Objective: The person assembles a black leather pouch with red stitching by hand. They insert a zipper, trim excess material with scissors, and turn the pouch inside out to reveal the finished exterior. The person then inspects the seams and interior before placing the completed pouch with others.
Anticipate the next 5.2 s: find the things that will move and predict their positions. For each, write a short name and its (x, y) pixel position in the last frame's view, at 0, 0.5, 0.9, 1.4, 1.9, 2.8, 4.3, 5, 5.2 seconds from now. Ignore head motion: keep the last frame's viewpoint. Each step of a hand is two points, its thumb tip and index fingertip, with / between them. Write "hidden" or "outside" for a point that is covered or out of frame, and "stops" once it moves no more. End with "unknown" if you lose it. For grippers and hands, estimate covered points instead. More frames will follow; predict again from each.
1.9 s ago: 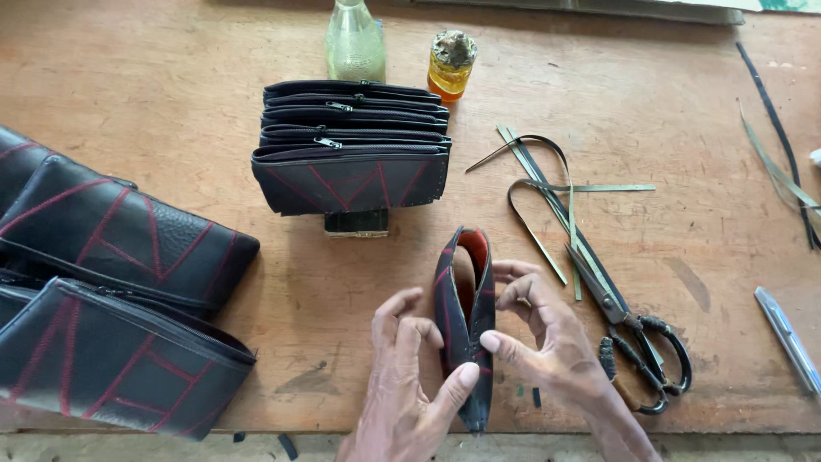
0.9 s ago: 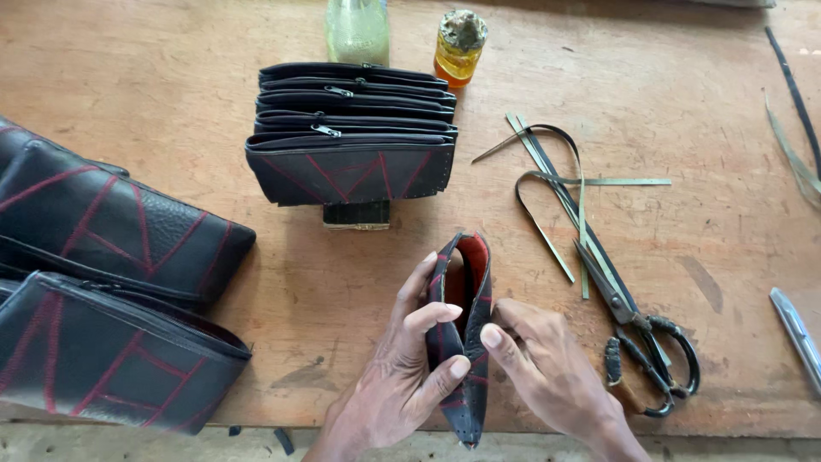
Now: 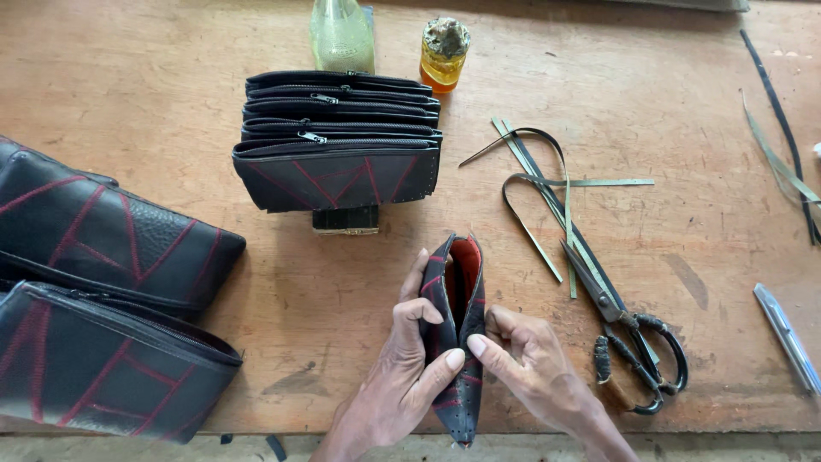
black leather pouch with red stitching: (455, 338) (449, 338) (452, 350) (455, 351) (450, 362) (460, 363) stops
left hand: (454, 348)/(439, 316) (444, 354)/(436, 314) (450, 345)/(437, 322) (447, 341)/(440, 299) (448, 335)/(438, 307) (456, 339)/(438, 295) (455, 304)/(439, 294) (458, 297)/(435, 277) (457, 304)/(443, 261)
right hand: (472, 341)/(467, 339) (460, 346)/(485, 354) (460, 357)/(487, 365) (463, 332)/(494, 330) (458, 347)/(490, 344) (473, 323)/(501, 322) (478, 297)/(492, 304) (477, 295)/(493, 289) (479, 290)/(491, 273)

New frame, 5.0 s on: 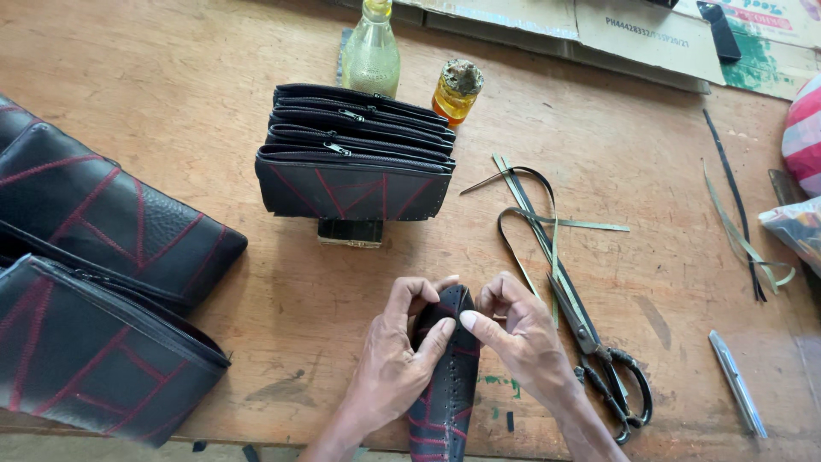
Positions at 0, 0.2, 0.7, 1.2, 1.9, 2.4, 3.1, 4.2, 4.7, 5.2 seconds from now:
black leather pouch with red stitching: (446, 381) (446, 383) (447, 382) (447, 382) (445, 382) (446, 385) (440, 380) (433, 382) (427, 382) (424, 305)
left hand: (451, 319)/(431, 298) (450, 326)/(440, 284) (450, 312)/(450, 287) (450, 311)/(450, 292) (451, 303)/(450, 290) (453, 303)/(455, 286) (450, 292)/(448, 290) (441, 330)/(435, 281) (445, 343)/(438, 288) (455, 340)/(389, 269)
right hand: (466, 320)/(481, 316) (469, 315)/(482, 300) (465, 310)/(467, 293) (462, 310)/(465, 295) (465, 301)/(465, 289) (464, 300)/(467, 292) (466, 303)/(465, 287) (452, 344)/(448, 291) (447, 347)/(446, 292) (416, 342)/(439, 262)

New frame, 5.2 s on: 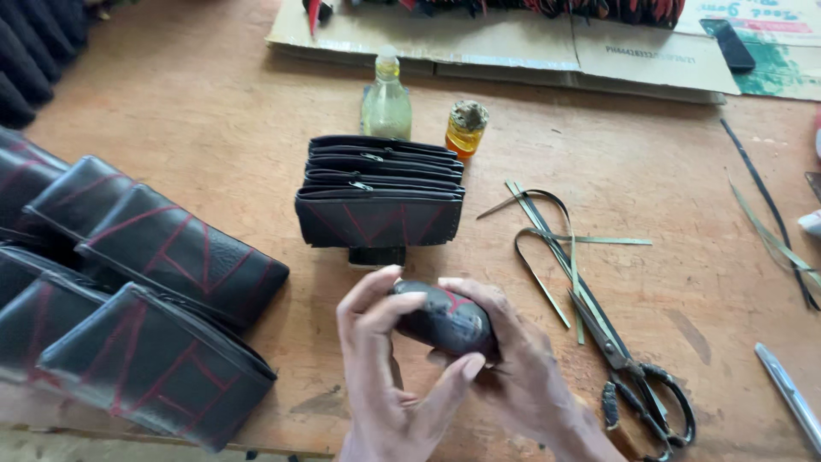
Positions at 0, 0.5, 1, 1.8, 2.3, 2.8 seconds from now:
black leather pouch with red stitching: (444, 321) (434, 340) (456, 324) (452, 341) (452, 344) (449, 329)
left hand: (472, 350)/(408, 287) (423, 368)/(421, 313) (457, 354)/(434, 282) (461, 406)/(458, 350) (452, 408)/(452, 357) (466, 369)/(452, 325)
right hand: (441, 358)/(456, 281) (447, 369)/(442, 312) (475, 375)/(483, 336) (488, 393)/(470, 358) (480, 406)/(465, 373) (480, 363)/(476, 338)

